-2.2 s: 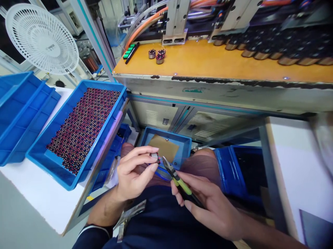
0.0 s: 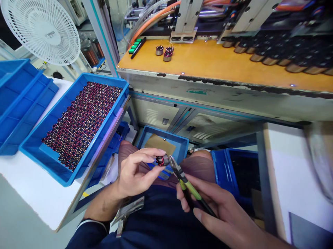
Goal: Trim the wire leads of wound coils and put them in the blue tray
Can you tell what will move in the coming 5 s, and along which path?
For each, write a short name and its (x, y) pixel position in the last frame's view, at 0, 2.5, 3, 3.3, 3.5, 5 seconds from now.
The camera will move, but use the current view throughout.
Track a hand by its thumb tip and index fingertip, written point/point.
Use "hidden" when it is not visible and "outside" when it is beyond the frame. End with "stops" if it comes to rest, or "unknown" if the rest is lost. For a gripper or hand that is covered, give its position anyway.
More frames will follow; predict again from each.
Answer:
green and black cutting pliers: (186, 184) hidden hidden hidden (194, 58) (197, 54)
red wire-wound coil: (163, 160) (50, 159) hidden hidden hidden hidden
red wire-wound coil: (170, 50) (170, 50) (170, 50) (170, 50) (170, 50) (149, 140)
left hand: (161, 171)/(153, 161) (61, 158)/(60, 154) (63, 160)/(59, 159) (60, 159)/(56, 158) (63, 126)/(63, 121) (154, 147)/(145, 129)

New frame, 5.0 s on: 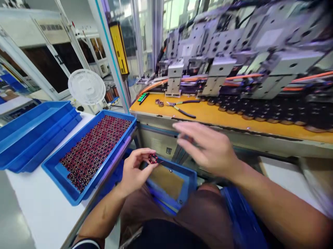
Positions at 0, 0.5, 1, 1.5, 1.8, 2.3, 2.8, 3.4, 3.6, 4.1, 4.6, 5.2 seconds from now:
red wire-wound coil: (153, 159) (166, 178) (172, 181) (171, 181) (174, 184) (176, 187) (177, 189) (182, 202) (182, 205) (177, 194) (178, 195) (173, 192)
left hand: (157, 166)/(151, 152) (169, 187)/(161, 165) (171, 191)/(167, 168) (173, 191)/(163, 164) (175, 193)/(167, 168) (179, 199)/(178, 181) (178, 197)/(177, 181) (182, 209)/(183, 194) (182, 212)/(180, 198) (178, 204)/(177, 184) (179, 206)/(179, 187) (175, 206)/(176, 184)
right hand: (176, 140)/(171, 128) (181, 199)/(182, 204) (176, 185)/(182, 185) (181, 184)/(183, 189) (182, 181)/(184, 191) (180, 180)/(184, 192) (181, 179)/(187, 190) (175, 191)/(171, 190) (172, 195)/(174, 198) (178, 179)/(184, 188) (181, 185)/(184, 195) (181, 186)/(184, 196)

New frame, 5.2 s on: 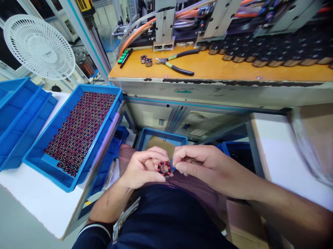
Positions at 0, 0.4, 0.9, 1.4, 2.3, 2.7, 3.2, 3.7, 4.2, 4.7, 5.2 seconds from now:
red wire-wound coil: (164, 169) (165, 172) (167, 175) (166, 173) (171, 168) (170, 166) (169, 170) (171, 171) (174, 172) (174, 170) (177, 164)
left hand: (167, 185)/(167, 161) (169, 189)/(168, 164) (166, 192)/(169, 168) (166, 185)/(171, 166) (168, 172)/(169, 163) (166, 170)/(168, 161) (164, 170)/(169, 166) (170, 176)/(171, 165) (171, 176)/(173, 172) (170, 172)/(176, 166) (168, 183)/(162, 169)
right hand: (173, 163)/(176, 172) (175, 168)/(179, 180) (183, 177)/(176, 172) (178, 176)/(176, 177) (183, 174)/(178, 177) (181, 169)/(177, 174) (182, 181)/(174, 180) (179, 173)/(178, 177) (182, 176)/(179, 179) (184, 173)/(181, 176) (189, 159)/(187, 164)

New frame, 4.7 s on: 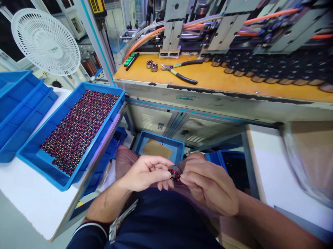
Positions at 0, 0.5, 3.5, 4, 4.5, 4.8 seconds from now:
red wire-wound coil: (175, 174) (179, 168) (173, 174) (165, 162) (166, 158) (166, 159)
left hand: (171, 176)/(176, 170) (170, 186)/(164, 172) (164, 177)/(177, 170) (168, 173)/(154, 162) (170, 171)/(166, 158) (171, 172)/(167, 159)
right hand: (185, 178)/(182, 180) (190, 164)/(188, 168) unknown

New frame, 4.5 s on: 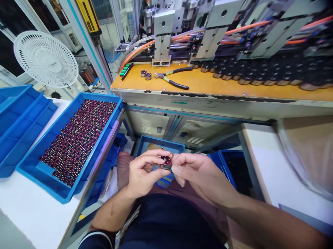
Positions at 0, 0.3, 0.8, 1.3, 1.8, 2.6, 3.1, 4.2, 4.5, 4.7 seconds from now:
green and black cutting pliers: (170, 77) (170, 77) (170, 77) (170, 77) (170, 77) (170, 77) (168, 78) (182, 182) (177, 179) (177, 178)
red wire-wound coil: (166, 163) (166, 164) (177, 158) (172, 162) (171, 165) (163, 166) (150, 162) (153, 153) stops
left hand: (170, 175)/(165, 163) (171, 177)/(166, 165) (152, 152)/(152, 148) (179, 171)/(175, 155) (175, 173)/(174, 160) (167, 174)/(170, 166) (151, 169)/(153, 163) (154, 161)/(156, 154) stops
right hand: (171, 165)/(177, 175) (167, 168)/(159, 165) (174, 160)/(173, 155) (178, 167)/(174, 163) (179, 165)/(178, 170) (175, 163)/(183, 175) (166, 83)/(167, 69) (187, 198)/(174, 169) (185, 196)/(170, 167) (184, 193)/(169, 166)

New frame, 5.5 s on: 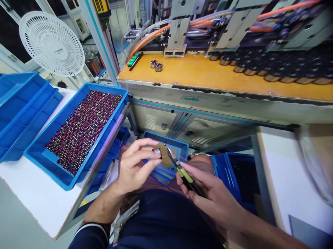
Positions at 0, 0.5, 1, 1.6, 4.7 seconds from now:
green and black cutting pliers: (184, 176) (190, 187) (184, 186) (184, 184) hidden
red wire-wound coil: (157, 154) (161, 159) (160, 161) (160, 160) hidden
left hand: (159, 163)/(160, 158) (160, 168)/(151, 159) (157, 169)/(153, 163) (158, 168)/(152, 161) (63, 111)/(60, 102)
right hand: (185, 187)/(174, 162) (197, 205)/(183, 174) (195, 206)/(179, 174) (192, 202)/(176, 172) unknown

